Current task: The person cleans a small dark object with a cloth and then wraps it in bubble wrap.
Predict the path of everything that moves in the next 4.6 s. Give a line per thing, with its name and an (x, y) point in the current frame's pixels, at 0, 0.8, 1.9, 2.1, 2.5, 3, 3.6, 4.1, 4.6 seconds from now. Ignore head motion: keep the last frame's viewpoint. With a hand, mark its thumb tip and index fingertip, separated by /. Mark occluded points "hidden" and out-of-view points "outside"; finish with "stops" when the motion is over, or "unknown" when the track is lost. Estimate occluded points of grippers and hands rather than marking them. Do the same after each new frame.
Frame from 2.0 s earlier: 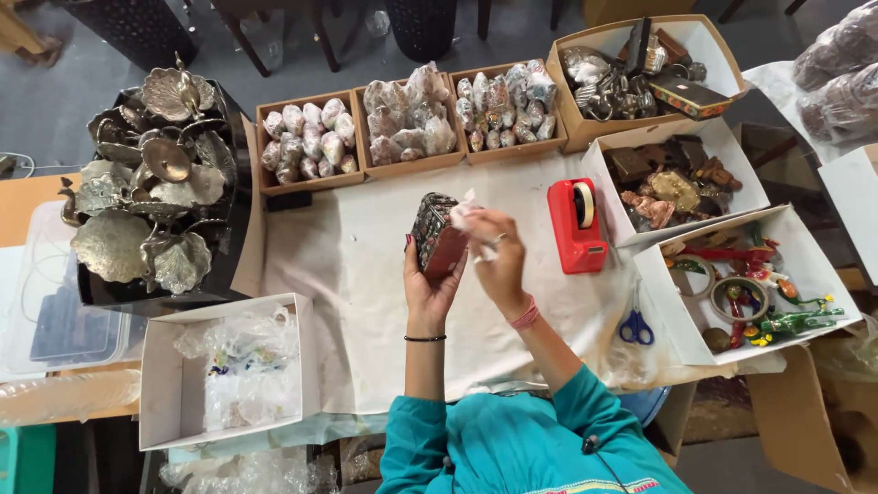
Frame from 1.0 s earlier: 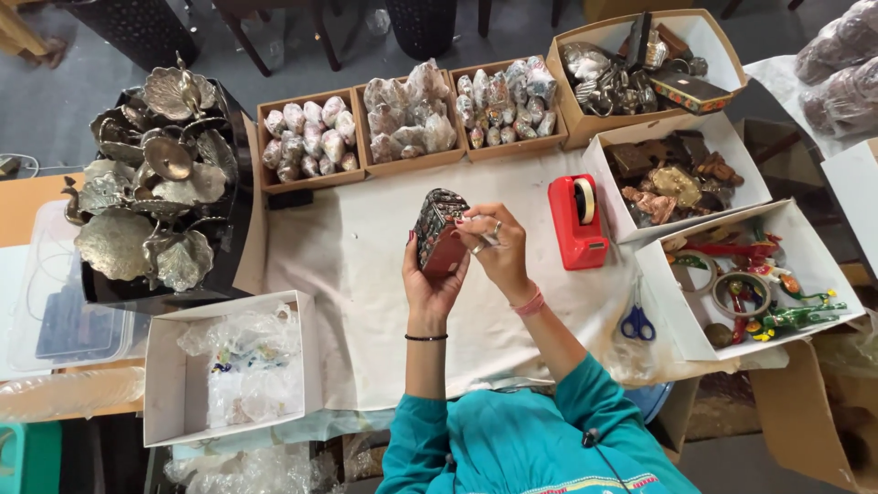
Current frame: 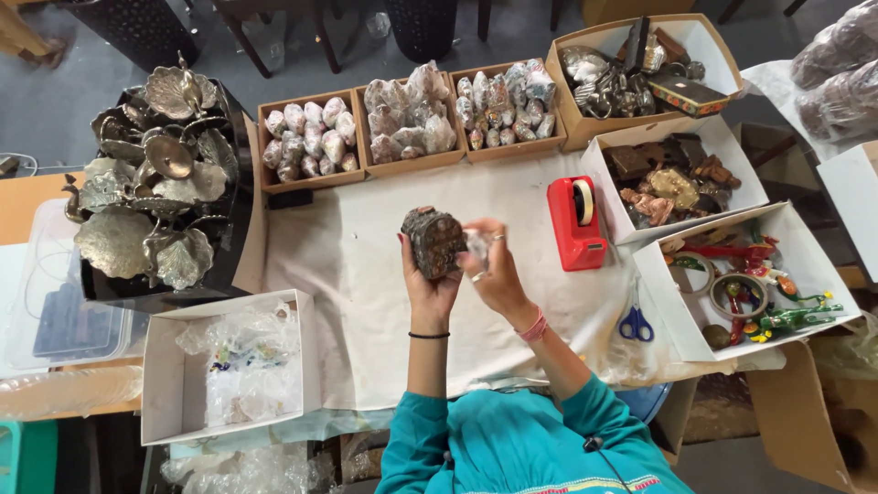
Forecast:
small dark ornate trinket box: (435, 242) (427, 249) (440, 243) (444, 251) (431, 249) (404, 239) (438, 238) (442, 242) (437, 237)
small whitish cleaning cloth: (475, 247) (444, 224) (461, 251) (453, 260) (445, 261) (427, 271) (459, 206) (449, 239) (449, 247)
left hand: (396, 236)/(422, 215) (403, 237)/(420, 217) (405, 238)/(441, 223) (401, 238)/(438, 227) (392, 235)/(433, 225) (363, 239)/(417, 214) (398, 239)/(439, 223) (421, 238)/(444, 224) (419, 235)/(445, 225)
right hand: (461, 258)/(469, 228) (458, 249)/(447, 236) (474, 265)/(459, 243) (471, 267)/(456, 258) (469, 265)/(451, 261) (453, 280)/(435, 270) (481, 218)/(459, 202) (468, 251)/(447, 243) (470, 260)/(447, 254)

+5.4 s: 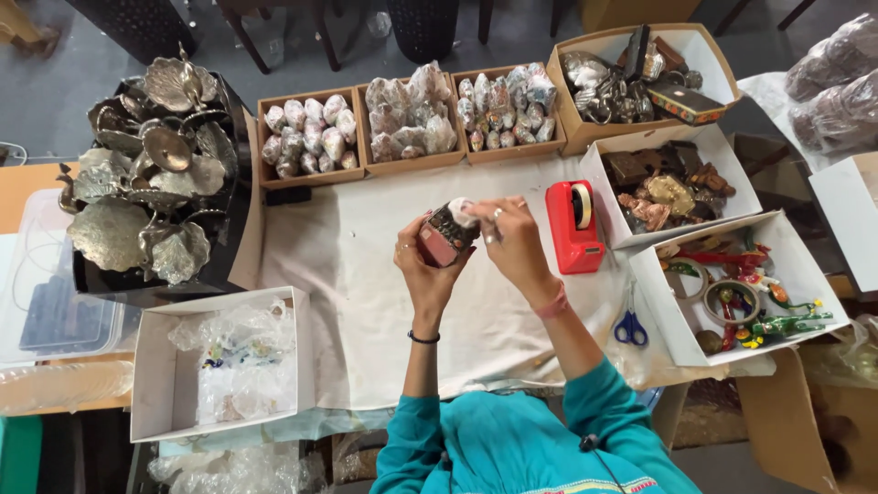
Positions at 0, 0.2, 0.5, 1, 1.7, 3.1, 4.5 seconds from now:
small dark ornate trinket box: (447, 236) (426, 229) (433, 223) (419, 237) (430, 232) (456, 227) (431, 231)
small whitish cleaning cloth: (464, 211) (439, 239) (428, 248) (464, 253) (464, 246) (484, 274) (463, 269)
left hand: (472, 247)/(428, 216) (446, 239)/(407, 218) (409, 235)/(424, 227) (392, 241)/(409, 229) (422, 241)/(412, 224) (432, 254)/(431, 221) (410, 237)/(417, 225)
right hand: (484, 217)/(470, 209) (465, 255)/(443, 243) (441, 270)/(424, 263) (480, 267)/(464, 257) (445, 246)/(445, 224) (462, 256)/(461, 247) (472, 276)/(455, 242)

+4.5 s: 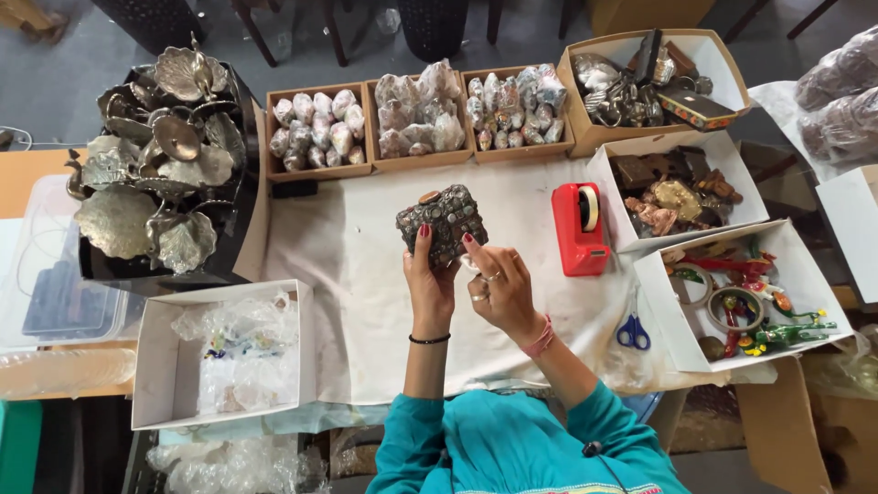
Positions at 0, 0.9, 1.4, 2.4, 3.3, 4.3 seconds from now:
small dark ornate trinket box: (442, 226) (442, 229) (448, 242) (448, 233) (434, 236) (454, 240)
small whitish cleaning cloth: (473, 265) (486, 197) (442, 231) (452, 217) (460, 303) (600, 324)
left hand: (421, 231)/(428, 219) (457, 243)/(409, 227) (474, 256)/(428, 227) (466, 249)/(431, 234) (417, 248)/(403, 256) (447, 266)/(420, 243)
right hand: (481, 273)/(467, 238) (506, 207)/(491, 193) (462, 228)/(439, 224) (471, 221)/(448, 218) (468, 307)/(460, 295) (545, 343)/(542, 328)

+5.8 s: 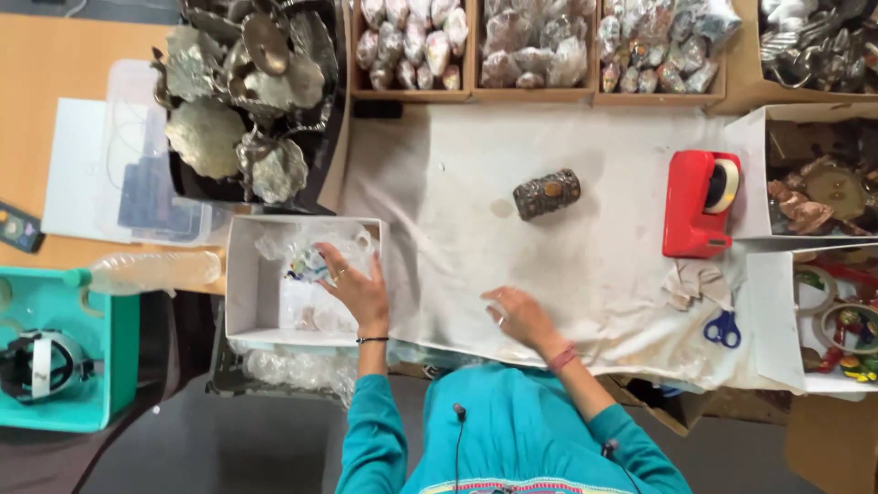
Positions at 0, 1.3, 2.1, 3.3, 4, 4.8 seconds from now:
clear bubble wrap sheet: (318, 255) (543, 242) (534, 252) (540, 265) (531, 265) (545, 272)
left hand: (363, 255)/(313, 250) (471, 243)/(473, 244) (493, 264)/(493, 256) (506, 259)/(489, 233) (496, 259)/(472, 225) (559, 296)/(549, 243)
right hand: (492, 310)/(487, 298) (582, 243)/(578, 248) (613, 236)/(599, 237) (602, 241)/(597, 239) (605, 235)/(611, 228) (556, 270)/(562, 239)

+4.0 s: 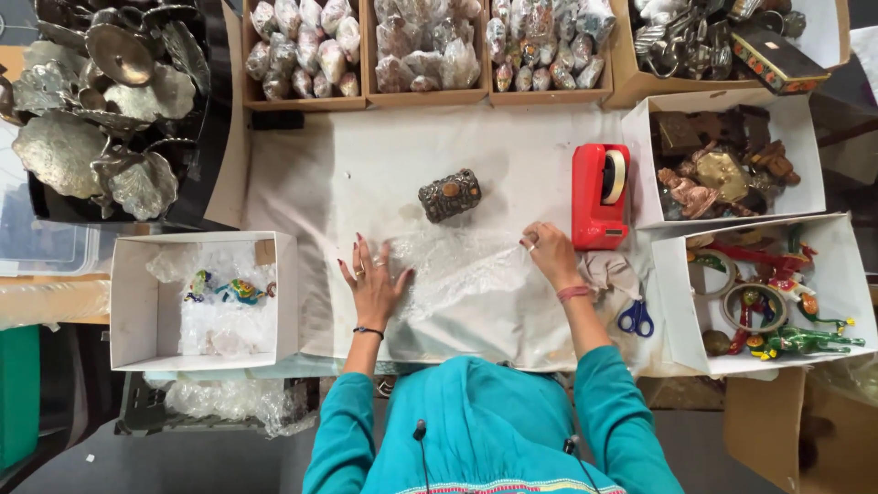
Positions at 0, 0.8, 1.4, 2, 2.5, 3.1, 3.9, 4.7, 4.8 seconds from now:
small dark ornate trinket box: (450, 195) (450, 195) (450, 195) (446, 192) (459, 218) (456, 216) (458, 229) (464, 247) (464, 247)
clear bubble wrap sheet: (453, 274) (465, 281) (464, 279) (450, 272) (455, 242) (450, 231) (449, 244) (452, 231) (454, 230)
left hand: (416, 271)/(388, 239) (481, 304)/(467, 251) (481, 283)/(462, 243) (490, 298)/(461, 245) (471, 261)/(422, 214) (452, 261)/(400, 219) (398, 258)/(377, 256) (463, 235)/(458, 241) (461, 234)/(457, 239)
right hand: (522, 240)/(526, 233) (475, 279)/(476, 247) (481, 259)/(491, 224) (463, 210)/(449, 174) (455, 237)/(481, 210) (445, 237)/(480, 209) (443, 251)/(479, 223) (464, 268)/(462, 222) (468, 262)/(460, 230)

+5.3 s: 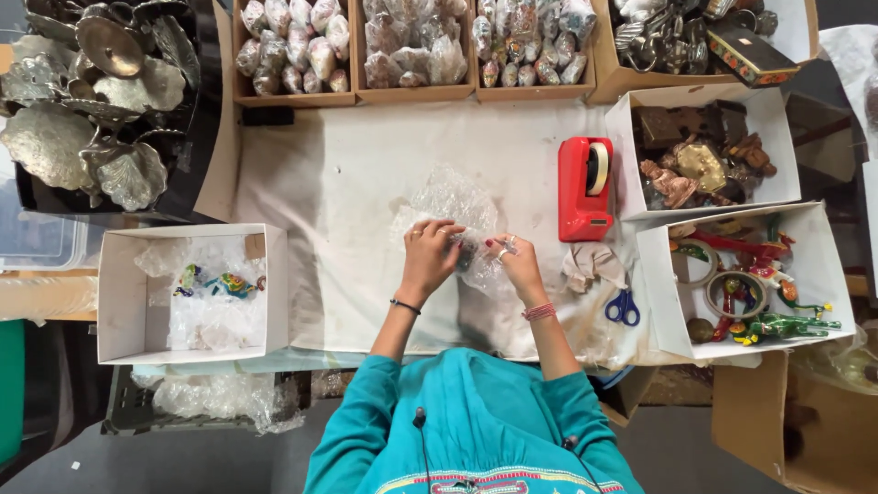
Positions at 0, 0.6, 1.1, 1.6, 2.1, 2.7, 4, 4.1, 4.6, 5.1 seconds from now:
small dark ornate trinket box: (454, 251) (448, 252) (449, 255) (445, 265) (443, 262) (438, 230) (462, 227) (463, 227) (462, 227) (466, 212)
clear bubble wrap sheet: (456, 231) (463, 236) (455, 237) (446, 246) (449, 243) (445, 216) (446, 209) (450, 210) (456, 214) (469, 206)
left hand: (457, 245)/(459, 228) (464, 243)/(453, 239) (457, 241)/(451, 237) (360, 232)/(374, 222) (425, 260)/(409, 236) (397, 227)/(370, 213) (471, 250)/(463, 214) (470, 251)/(464, 214) (467, 245)/(461, 215) (462, 163)/(454, 136)
right hand: (491, 243)/(487, 243) (496, 235)/(499, 239) (469, 259)/(465, 242) (459, 268)/(456, 252) (457, 286)/(450, 246) (451, 247)/(446, 210) (479, 185)/(485, 165) (469, 184)/(480, 154) (481, 159)/(482, 159) (475, 161)/(473, 160)

